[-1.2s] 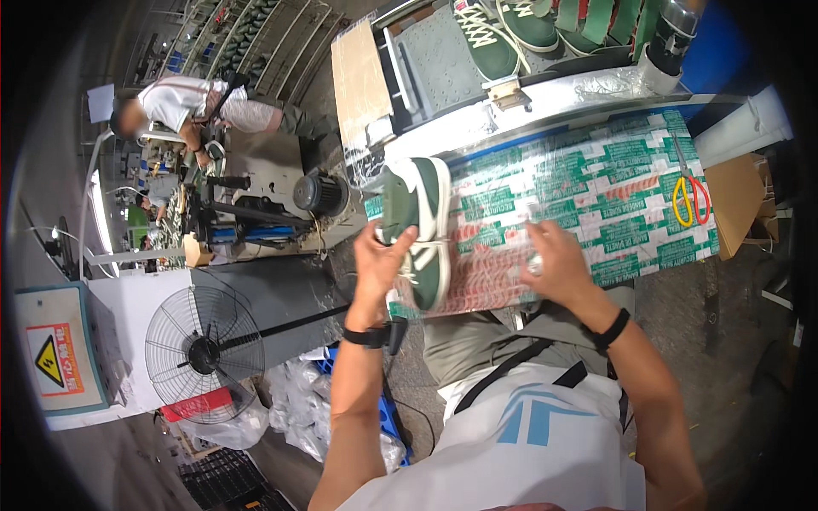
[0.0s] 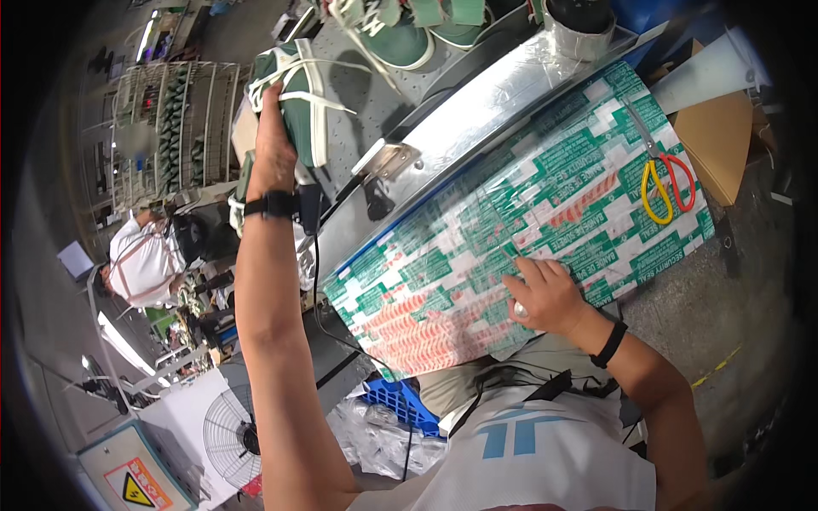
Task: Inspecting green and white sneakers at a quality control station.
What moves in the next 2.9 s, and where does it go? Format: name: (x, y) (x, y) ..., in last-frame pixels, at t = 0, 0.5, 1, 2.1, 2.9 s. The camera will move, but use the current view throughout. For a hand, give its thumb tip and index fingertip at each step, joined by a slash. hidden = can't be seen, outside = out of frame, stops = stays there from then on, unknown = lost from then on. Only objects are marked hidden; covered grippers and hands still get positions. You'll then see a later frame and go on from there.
green and white sneaker: (294, 102) (407, 325) (430, 324) (430, 313) (427, 336)
small white cloth wad: (519, 308) (524, 289) (532, 306) (423, 397) (493, 410)
left hand: (281, 84)/(302, 84) (406, 321)/(390, 308) (435, 330)/(412, 333) (411, 283)/(389, 240) (421, 268)/(387, 237)
right hand: (519, 298)/(514, 280) (518, 283)/(512, 264) (514, 309)/(507, 284) (416, 404)/(406, 367) (484, 406)/(456, 368)

